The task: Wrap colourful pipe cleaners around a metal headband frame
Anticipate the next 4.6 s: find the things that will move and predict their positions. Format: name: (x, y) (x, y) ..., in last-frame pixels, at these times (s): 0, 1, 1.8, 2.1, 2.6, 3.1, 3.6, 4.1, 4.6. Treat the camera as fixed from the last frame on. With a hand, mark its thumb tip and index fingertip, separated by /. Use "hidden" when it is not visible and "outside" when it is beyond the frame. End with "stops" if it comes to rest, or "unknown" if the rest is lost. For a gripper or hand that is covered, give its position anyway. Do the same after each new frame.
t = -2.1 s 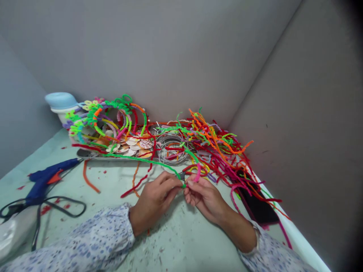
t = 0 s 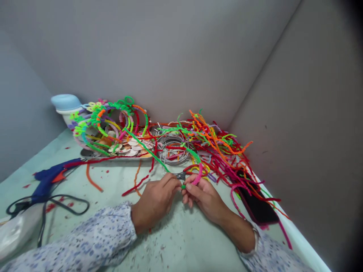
metal headband wrapped in red, green and pink: (200, 164) (205, 164) (198, 165) (198, 165) (201, 163) (207, 161) (208, 163) (212, 165) (213, 167)
long green pipe cleaner: (153, 155) (159, 157) (166, 162) (167, 164) (161, 165) (157, 156) (137, 168) (145, 176) (145, 182)
left hand: (176, 188)/(180, 188) (170, 176)/(179, 169) (158, 172)/(172, 157) (165, 171)/(172, 160) (166, 169)/(160, 152) (182, 191)/(189, 182) (182, 189)/(187, 188) (181, 188)/(186, 188) (180, 184)/(185, 188)
right hand: (187, 184)/(186, 184) (191, 183)/(192, 185) (193, 187)/(195, 187) (197, 184)/(198, 182) (196, 185)/(198, 184) (192, 184)/(193, 186) (191, 184)/(192, 186) (191, 183)/(191, 184) (188, 184)/(188, 186)

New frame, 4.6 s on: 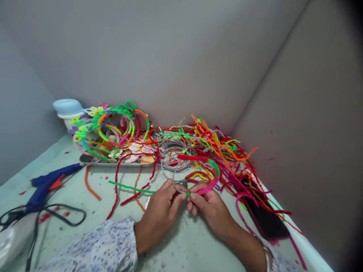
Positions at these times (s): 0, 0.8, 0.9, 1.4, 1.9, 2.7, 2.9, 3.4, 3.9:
metal headband wrapped in red, green and pink: (218, 176) (220, 186) (218, 186) (212, 193) (198, 210) (229, 170) (226, 168) (208, 171) (205, 170)
long green pipe cleaner: (145, 191) (146, 195) (145, 195) (144, 197) (141, 198) (145, 176) (155, 164) (141, 187) (139, 175)
right hand: (191, 194)/(191, 196) (190, 194)/(190, 196) (189, 195)/(189, 197) (189, 198)/(186, 200) (191, 206)/(185, 206) (200, 182)/(200, 183) (202, 183)/(201, 184) (193, 192)/(192, 195) (193, 192)/(193, 196)

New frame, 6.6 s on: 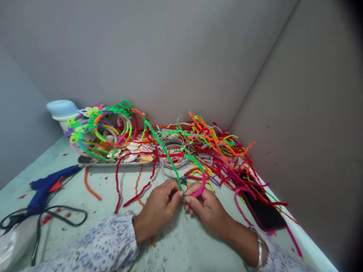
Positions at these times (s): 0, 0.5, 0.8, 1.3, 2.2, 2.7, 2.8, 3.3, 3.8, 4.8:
metal headband wrapped in red, green and pink: (204, 172) (204, 165) (203, 166) (203, 166) (204, 166) (205, 167) (205, 167) (207, 168) (205, 171) (199, 179)
long green pipe cleaner: (167, 154) (177, 159) (176, 158) (175, 157) (176, 156) (175, 158) (175, 160) (174, 159) (167, 170) (158, 179)
left hand: (182, 191)/(180, 200) (182, 197)/(184, 194) (181, 194)/(189, 195) (181, 195)/(189, 193) (181, 194)/(187, 193) (180, 194)/(185, 193) (180, 193)/(185, 194) (180, 195)/(187, 192) (181, 194)/(185, 196) (180, 194)/(183, 198)
right hand: (187, 197)/(187, 198) (192, 187)/(192, 191) (193, 188)/(193, 191) (193, 188)/(193, 191) (192, 188)/(192, 192) (190, 190)/(190, 194) (190, 191)/(190, 194) (190, 192)/(191, 193) (188, 193)/(189, 193) (186, 196)/(186, 196)

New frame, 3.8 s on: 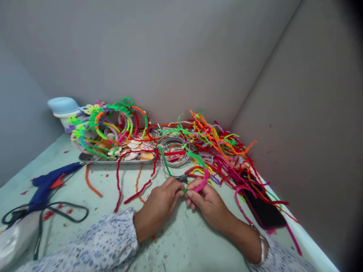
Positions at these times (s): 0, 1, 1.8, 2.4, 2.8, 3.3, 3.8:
metal headband wrapped in red, green and pink: (206, 169) (199, 177) (215, 162) (214, 161) (214, 163) (203, 165) (202, 167)
long green pipe cleaner: (168, 168) (159, 177) (175, 159) (176, 158) (167, 224) (168, 231) (165, 228)
left hand: (181, 192)/(185, 194) (181, 192)/(183, 196) (177, 186)/(183, 183) (176, 183)/(179, 182) (183, 194)/(189, 200) (180, 192)/(186, 185) (182, 191)/(185, 189)
right hand: (188, 191)/(189, 191) (187, 194)/(186, 194) (195, 179)/(195, 182) (198, 177)/(197, 179) (199, 177)/(199, 178) (193, 183)/(193, 187) (192, 185)/(192, 190)

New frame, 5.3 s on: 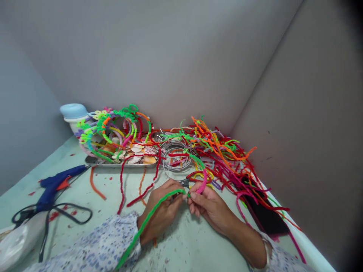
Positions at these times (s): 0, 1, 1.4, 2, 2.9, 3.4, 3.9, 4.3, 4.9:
metal headband wrapped in red, green and pink: (204, 170) (206, 177) (205, 179) (205, 179) (205, 174) (206, 168) (206, 168) (208, 169) (211, 170)
long green pipe cleaner: (150, 215) (149, 203) (173, 165) (174, 165) (173, 165) (175, 164) (175, 164) (172, 168) (170, 166)
left hand: (184, 194)/(186, 201) (183, 194)/(182, 204) (182, 195)/(182, 203) (182, 196)/(182, 201) (182, 193)/(183, 198) (182, 198)/(189, 195) stops
right hand: (192, 193)/(193, 196) (189, 199)/(188, 201) (189, 201)/(187, 203) (189, 201)/(188, 204) (189, 197)/(189, 200) (194, 189)/(194, 193) stops

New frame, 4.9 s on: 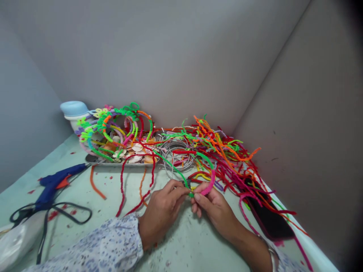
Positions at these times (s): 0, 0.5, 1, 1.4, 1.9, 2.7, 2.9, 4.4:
metal headband wrapped in red, green and pink: (213, 171) (213, 172) (213, 172) (228, 168) (220, 168) (225, 166) (227, 166) (216, 171)
long green pipe cleaner: (172, 166) (169, 170) (167, 172) (177, 170) (171, 167) (175, 164) (181, 157) (160, 179)
kinked red pipe cleaner: (122, 172) (122, 172) (122, 172) (122, 172) (122, 172) (126, 161) (126, 163) (125, 168)
left hand: (184, 196)/(191, 194) (183, 197)/(190, 196) (183, 197)/(189, 197) (182, 193)/(186, 189) (187, 190)/(182, 175) (148, 157)/(147, 150) (149, 158)/(149, 151) (189, 193)/(187, 199)
right hand: (196, 193)/(196, 197) (196, 195)/(195, 198) (195, 197)/(195, 199) (204, 185)/(203, 186) (205, 190)/(204, 189) (212, 180)/(213, 179) (215, 180)/(215, 178) (195, 195)/(194, 195)

